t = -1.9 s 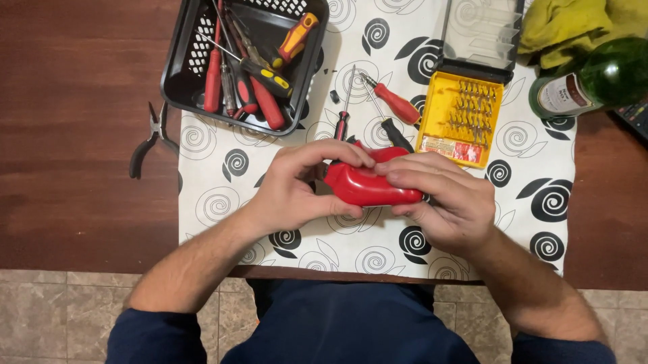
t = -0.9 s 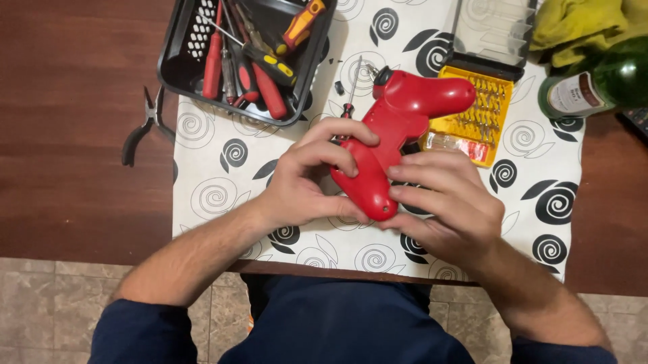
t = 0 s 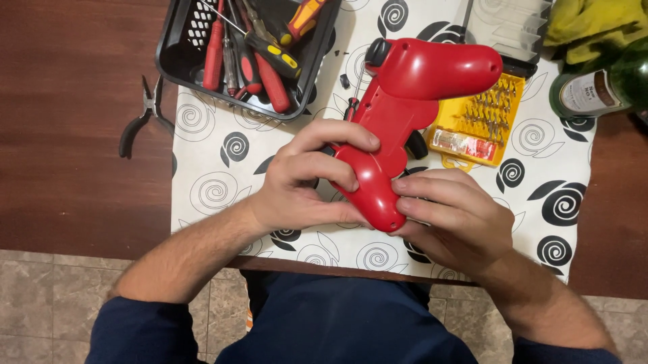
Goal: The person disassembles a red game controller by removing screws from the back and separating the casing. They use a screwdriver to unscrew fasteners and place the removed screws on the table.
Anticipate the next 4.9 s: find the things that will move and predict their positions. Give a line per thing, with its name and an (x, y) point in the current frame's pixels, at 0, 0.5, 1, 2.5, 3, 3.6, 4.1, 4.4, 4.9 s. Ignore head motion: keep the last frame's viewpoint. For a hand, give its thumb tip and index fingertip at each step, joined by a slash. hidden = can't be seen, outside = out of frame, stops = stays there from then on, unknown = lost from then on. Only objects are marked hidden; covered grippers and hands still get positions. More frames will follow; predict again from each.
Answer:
red game controller: (397, 119) (392, 116) (393, 123) (396, 173) (383, 184) (381, 183) (389, 172) (387, 174) (383, 178)
black plastic tool basket: (249, 40) (249, 40) (249, 40) (249, 40) (213, 6) (216, 16) stops
tiny black screw: (337, 53) (337, 53) (337, 53) (337, 53) (340, 54) (380, 161) (379, 191) (376, 188) (335, 57)
left hand: (370, 221)/(354, 185) (367, 220)/(352, 192) (370, 224)/(353, 193) (344, 120)/(351, 111) (340, 59)/(326, 54) (375, 167)/(373, 155) (373, 194)/(377, 178) (370, 192)/(375, 177) (323, 66)/(330, 55)
right hand: (392, 228)/(401, 203) (391, 227)/(401, 205) (391, 234)/(402, 209) (408, 161)/(411, 119) (393, 166)/(394, 129) (391, 162)/(393, 126) (391, 167)/(397, 129) stops

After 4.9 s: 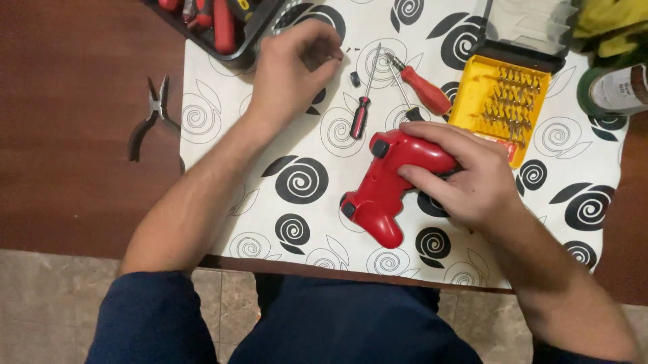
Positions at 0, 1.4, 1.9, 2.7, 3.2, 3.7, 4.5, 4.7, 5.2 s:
red game controller: (391, 183) (374, 170) stops
tiny black screw: (341, 56) (359, 96) (355, 102) (346, 90) (321, 63) (335, 88) (327, 107) stops
tiny black screw: (357, 49) (357, 49) (357, 49) (357, 49) (357, 49) (356, 96) (360, 131) stops
left hand: (329, 65)/(336, 53) (358, 115)/(345, 86) (353, 120)/(338, 89) (345, 106)/(330, 75) (325, 74)/(310, 63) (339, 101)/(318, 90) (335, 116)/(305, 105) stops
right hand: (402, 171)/(406, 131) (364, 112)/(403, 101) (366, 115)/(400, 126) (370, 116)/(390, 88) (366, 56)/(367, 41) (360, 99)/(363, 90) (366, 135)/(398, 104) stops

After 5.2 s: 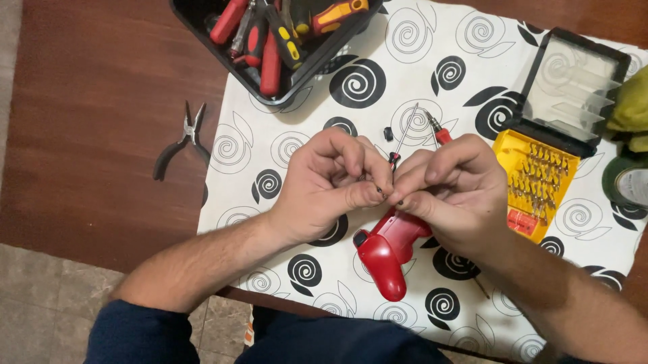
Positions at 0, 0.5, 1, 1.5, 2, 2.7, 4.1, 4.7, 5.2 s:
red game controller: (399, 233) (399, 233) (399, 233) (405, 233) (530, 190) (616, 173) (602, 173) (560, 183) (486, 205)
small red and black screwdriver: (394, 158) (394, 158) (394, 158) (394, 158) (394, 158) (384, 191) (395, 206) (388, 206) (382, 207)
red and yellow bit screwdriver: (442, 135) (442, 135) (442, 135) (442, 135) (442, 135) (442, 135) (430, 188) (424, 217) (426, 207)
black and yellow screwdriver: (445, 183) (445, 183) (445, 183) (445, 183) (445, 183) (445, 183) (445, 183) (441, 236) (435, 245)
tiny black screw: (380, 190) (385, 115) (385, 118) (389, 117) hidden hidden hidden hidden hidden
tiny black screw: (401, 202) (403, 111) (402, 115) (391, 118) hidden hidden hidden hidden hidden
left hand: (381, 191)/(353, 175) (382, 117)/(373, 106) (378, 114)/(383, 102) (354, 158)/(354, 150) (349, 166)/(352, 159) (388, 208)/(373, 200) (399, 191)/(415, 161) (417, 209)/(427, 204) (402, 287)/(435, 181)
right hand: (403, 201)/(439, 181) (407, 121)/(413, 107) (414, 116)/(402, 102) (442, 240)/(443, 196) (580, 185)/(628, 163) outside outside (618, 193)/outside (530, 203)/(586, 188)

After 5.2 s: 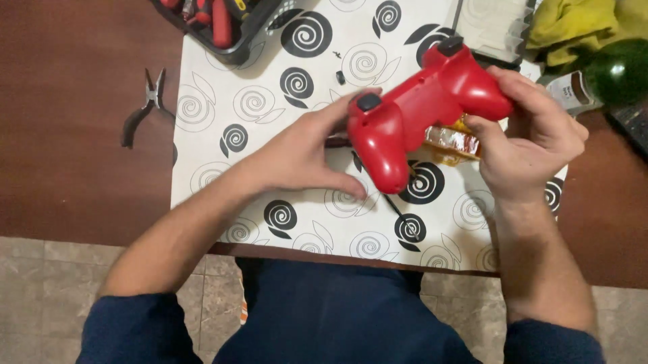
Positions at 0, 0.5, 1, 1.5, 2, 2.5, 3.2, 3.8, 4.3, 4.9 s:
red game controller: (422, 106) (334, 135) (291, 103) (288, 67) (322, 104) (331, 118) (346, 157) (343, 142) (345, 137) (346, 135)
red and yellow bit screwdriver: (385, 132) (384, 116) (383, 99) stops
left hand: (364, 196)/(379, 96) (296, 145)/(306, 110) (240, 111)/(258, 80) (243, 77)/(247, 51) (285, 108)/(297, 83) (293, 119)/(316, 91) (317, 156)/(339, 129) (304, 134)/(323, 118) (303, 127)/(322, 114) (297, 126)/(321, 110)
right hand: (464, 107)/(503, 80) (421, 179)/(441, 122) (378, 177)/(384, 148) (395, 163)/(398, 145) (388, 164)/(397, 139) (392, 201)/(395, 132) (353, 195)/(358, 150) (367, 188)/(408, 111) (370, 172)/(403, 118) (376, 165)/(404, 115)

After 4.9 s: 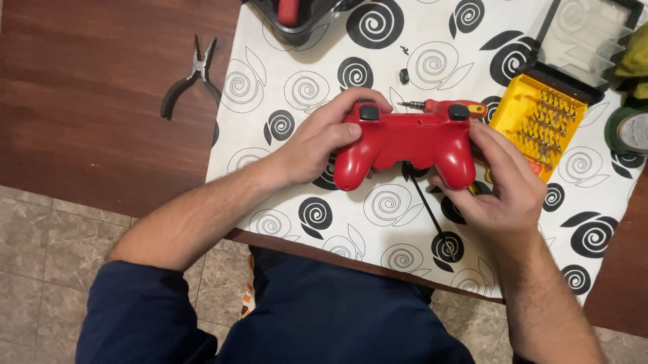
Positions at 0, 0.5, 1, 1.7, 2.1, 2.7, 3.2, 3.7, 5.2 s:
red game controller: (408, 142) (410, 146) (413, 148) (400, 163) (391, 174) (389, 180) (385, 184) (378, 185) (392, 182)
black plastic tool basket: (292, 12) (292, 12) (292, 12) (292, 12) (292, 12) outside outside outside outside
left hand: (362, 126)/(386, 110) (355, 123)/(391, 113) (354, 121)/(392, 115) (352, 122)/(389, 123) (358, 121)/(385, 112) (263, 3)/outside outside (331, 47)/(322, 29) (404, 71)/(397, 74)
right hand: (430, 176)/(476, 129) (432, 174)/(479, 132) (447, 165)/(487, 137) (419, 213)/(464, 142) (418, 205)/(411, 187) (418, 214)/(410, 196) (412, 217)/(404, 201) (410, 218)/(401, 202) (411, 255)/(398, 199)

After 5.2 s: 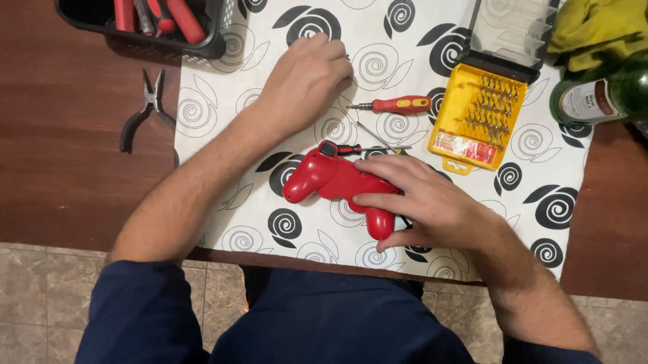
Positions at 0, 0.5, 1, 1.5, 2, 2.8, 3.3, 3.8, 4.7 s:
red game controller: (349, 184) (348, 184) (350, 185) (349, 183) (346, 187) (357, 174) (377, 180) (378, 181) (362, 168)
small black controller button: hidden hidden hidden (319, 85) (316, 95) (341, 141) (388, 180) (390, 183) (386, 179)
left hand: (350, 76)/(344, 79) (370, 107)/(372, 113) (344, 57)/(339, 57) (323, 86)/(316, 70) (322, 101)/(319, 97) (342, 147)/(349, 138) (385, 187)/(393, 183) (383, 184)/(397, 178) (375, 190)/(388, 167)
right hand: (378, 252)/(356, 200) (376, 249)/(357, 200) (380, 250)/(359, 200) (376, 230)/(359, 189) (380, 250)/(377, 152) (386, 187)/(411, 158) (386, 190)/(408, 164) (386, 189)/(409, 163) (383, 181)/(405, 150)

